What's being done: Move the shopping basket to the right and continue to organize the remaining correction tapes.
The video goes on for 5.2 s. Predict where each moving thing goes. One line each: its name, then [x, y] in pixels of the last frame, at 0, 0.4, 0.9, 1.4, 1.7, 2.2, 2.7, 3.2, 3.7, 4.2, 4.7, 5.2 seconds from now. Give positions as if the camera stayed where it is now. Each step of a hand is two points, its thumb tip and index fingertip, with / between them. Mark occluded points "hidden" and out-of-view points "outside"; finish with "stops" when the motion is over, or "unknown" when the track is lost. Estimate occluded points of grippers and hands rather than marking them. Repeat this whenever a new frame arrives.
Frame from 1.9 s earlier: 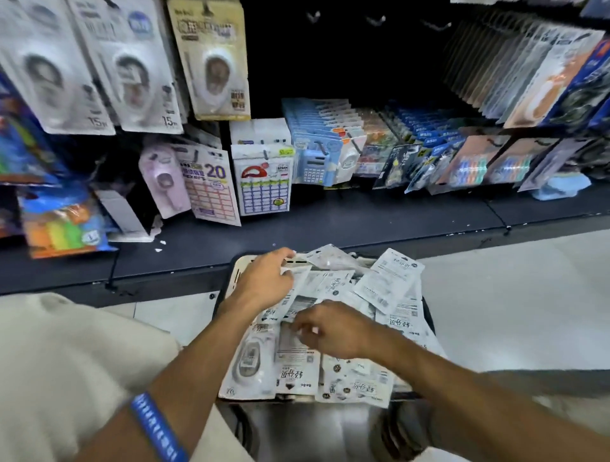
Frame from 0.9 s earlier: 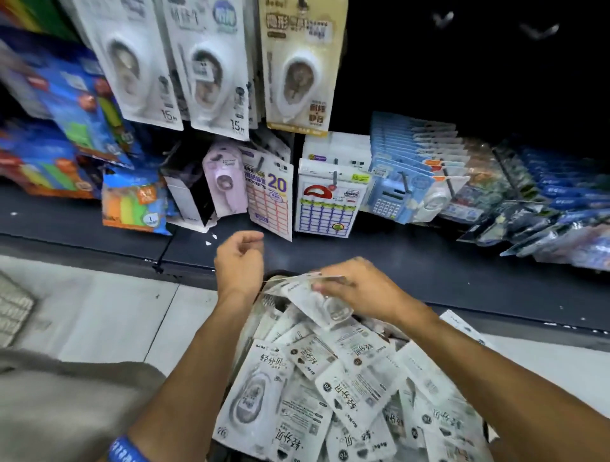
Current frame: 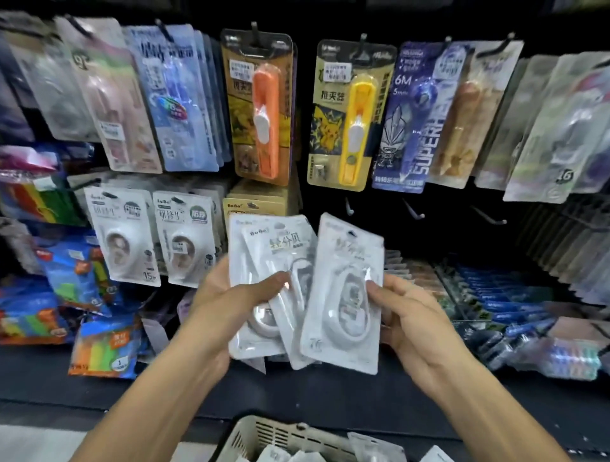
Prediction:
white correction tape pack: [343, 293] [357, 267] [349, 261] [350, 220] [350, 220] [350, 220] [350, 220] hidden hidden hidden hidden hidden
white correction tape pack: [289, 288] [269, 263] [280, 267] [299, 287] [304, 281] [301, 279] [359, 265] [355, 222] [355, 222] hidden hidden hidden
white correction tape pack: [250, 286] [222, 263] [233, 265] [261, 264] [250, 264] [243, 250] [261, 265] [300, 275] [352, 272] [341, 226] stops
left hand: [284, 281]/[273, 254] [258, 256]/[245, 229] [272, 260]/[259, 232] [293, 274]/[285, 249] [282, 255]/[278, 241] [274, 244]/[269, 230] [267, 241]/[268, 237] [300, 239]/[309, 237] [295, 268]/[282, 234] [295, 323]/[293, 282] outside outside/[263, 459]
right hand: [363, 285]/[355, 285] [376, 247]/[373, 250] [370, 270]/[384, 279] [320, 284]/[330, 271] [335, 289]/[347, 296] [327, 277]/[295, 283] [369, 274]/[365, 271] [311, 310]/[317, 285] [359, 284]/[352, 276] [333, 359]/[334, 341] outside outside

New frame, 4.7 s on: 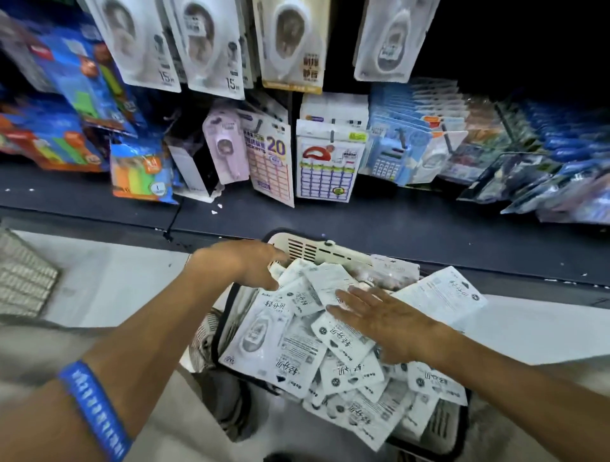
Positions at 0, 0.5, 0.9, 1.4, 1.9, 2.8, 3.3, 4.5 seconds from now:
white correction tape pack: hidden hidden hidden [410, 207] [424, 149] [420, 30] [412, 39] hidden
white correction tape pack: hidden hidden hidden [341, 188] [346, 145] [289, 7] [318, 15] outside
white correction tape pack: hidden hidden hidden hidden [369, 102] outside outside [380, 49]
left hand: [278, 285]/[289, 261] [288, 280]/[297, 259] [275, 274]/[280, 249] [331, 194]/[329, 180] [348, 136]/[338, 135] [318, 11]/outside [347, 25]/outside [404, 18]/[398, 14]
right hand: [379, 346]/[328, 301] [330, 307]/[319, 283] [321, 262]/[320, 262] [376, 176]/[375, 162] [421, 156]/[408, 146] [424, 57]/[426, 47] [418, 86]/[462, 51] [370, 83]/[387, 48]

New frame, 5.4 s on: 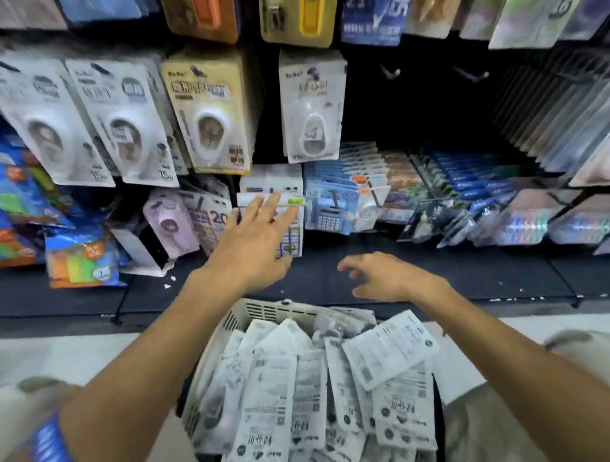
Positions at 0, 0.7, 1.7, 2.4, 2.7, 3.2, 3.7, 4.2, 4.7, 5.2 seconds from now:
white correction tape pack: hidden hidden hidden hidden hidden hidden hidden [430, 389] [432, 379] [478, 350]
white correction tape pack: hidden hidden hidden hidden hidden hidden hidden [354, 345] [351, 348] [325, 325]
white correction tape pack: hidden hidden hidden hidden [334, 289] [291, 287] [294, 293] [317, 297] [330, 302] [302, 286]
left hand: [293, 260]/[296, 206] [338, 379]/[339, 333] [324, 298]/[322, 303] [307, 316]/[289, 297] [307, 275]/[324, 282] [310, 293]/[297, 281] [312, 299]/[294, 282] [324, 331]/[319, 300] [347, 343]/[344, 312] [323, 319]/[312, 285]
right hand: [364, 297]/[342, 272] [380, 321]/[394, 328] [367, 297]/[354, 298] [379, 333]/[391, 326] [375, 324]/[362, 319] [342, 418]/[340, 368] [378, 413]/[359, 368] [398, 339]/[400, 342] [389, 331]/[386, 320] [411, 305]/[421, 299]

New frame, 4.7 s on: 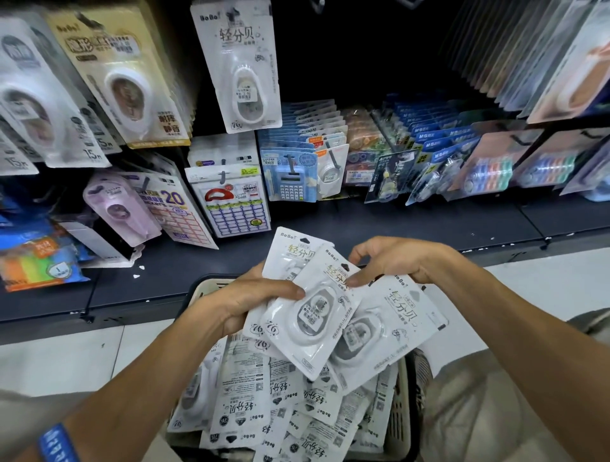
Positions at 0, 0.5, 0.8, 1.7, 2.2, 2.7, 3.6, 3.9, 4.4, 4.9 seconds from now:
white correction tape pack: [381, 329] [412, 292] [345, 313] [291, 236] [221, 56] [183, 45] outside outside outside hidden
white correction tape pack: [313, 310] [287, 291] [311, 259] [258, 243] [123, 93] [118, 83] [169, 99] [207, 68] [244, 98] [233, 78]
white correction tape pack: [286, 267] [260, 255] [290, 252] [242, 245] [50, 101] [40, 95] [103, 101] [144, 112] [93, 101] [78, 89]
left hand: [303, 305]/[304, 276] [283, 285]/[271, 254] [299, 290]/[312, 278] [265, 243]/[273, 229] [100, 100]/[115, 110] [77, 84]/[102, 69] [146, 108]/[142, 89] [155, 91]/[142, 82] [100, 75]/[87, 57] [84, 64]/[68, 45]
right hand: [350, 289]/[349, 278] [364, 259]/[374, 252] [329, 262]/[341, 249] [292, 229]/[293, 233] [262, 89]/[267, 69] [240, 86]/[240, 68] [191, 114]/[200, 105] [241, 84]/[244, 96] [263, 116]/[272, 119] [255, 108]/[264, 107]

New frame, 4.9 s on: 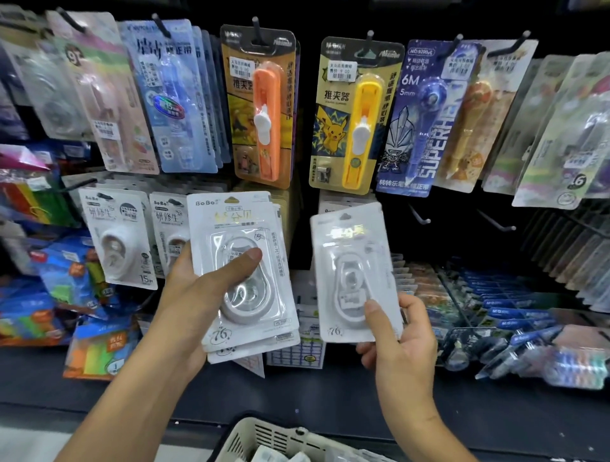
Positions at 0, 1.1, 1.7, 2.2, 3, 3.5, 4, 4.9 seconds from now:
white correction tape pack: [355, 273] [350, 255] hidden hidden hidden hidden hidden hidden
white correction tape pack: [243, 271] [263, 282] [358, 268] [349, 266] hidden hidden hidden hidden
white correction tape pack: hidden hidden [264, 285] [258, 282] [358, 273] [354, 274] [344, 252] [340, 211]
white correction tape pack: hidden hidden hidden hidden [273, 278] [256, 266] [268, 268] [358, 276]
left hand: [259, 262]/[244, 235] [288, 275]/[261, 243] [272, 277]/[254, 244] [266, 273]/[247, 239] [277, 266]/[271, 244] [258, 257]/[254, 235] [269, 259]/[265, 239] [288, 271]/[279, 236]
right hand: [368, 299]/[378, 302] [345, 294]/[369, 275] [358, 289]/[365, 279] [347, 302]/[351, 294] [363, 283]/[369, 280] [358, 285]/[367, 275] [348, 263]/[348, 264] [363, 290]/[360, 282]

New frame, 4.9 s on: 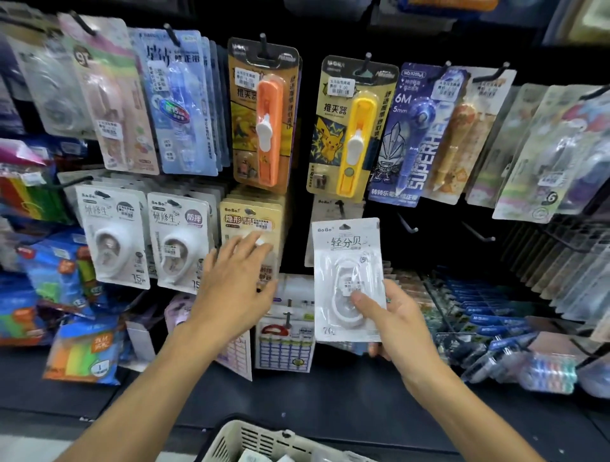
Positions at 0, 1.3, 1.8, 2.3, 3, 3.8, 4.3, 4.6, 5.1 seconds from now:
white correction tape pack: [349, 280] [331, 243] [337, 220] stops
white correction tape pack: hidden hidden hidden hidden outside [309, 427] [351, 288] [356, 282] [348, 275]
bunch of white correction tape packs: hidden hidden hidden outside [281, 453] [280, 339] [240, 254] [269, 246] [259, 249]
left hand: [282, 273]/[274, 239] [276, 291]/[272, 240] outside outside [258, 394]/[275, 427] [267, 361]/[266, 346] [231, 270]/[226, 243] [258, 267]/[255, 240] [253, 266]/[250, 239]
right hand: [353, 293]/[351, 286] [337, 272]/[355, 262] outside outside [313, 445]/[301, 445] [318, 441]/[322, 356] [355, 299]/[352, 279] [359, 278]/[365, 262] [360, 266]/[367, 267]

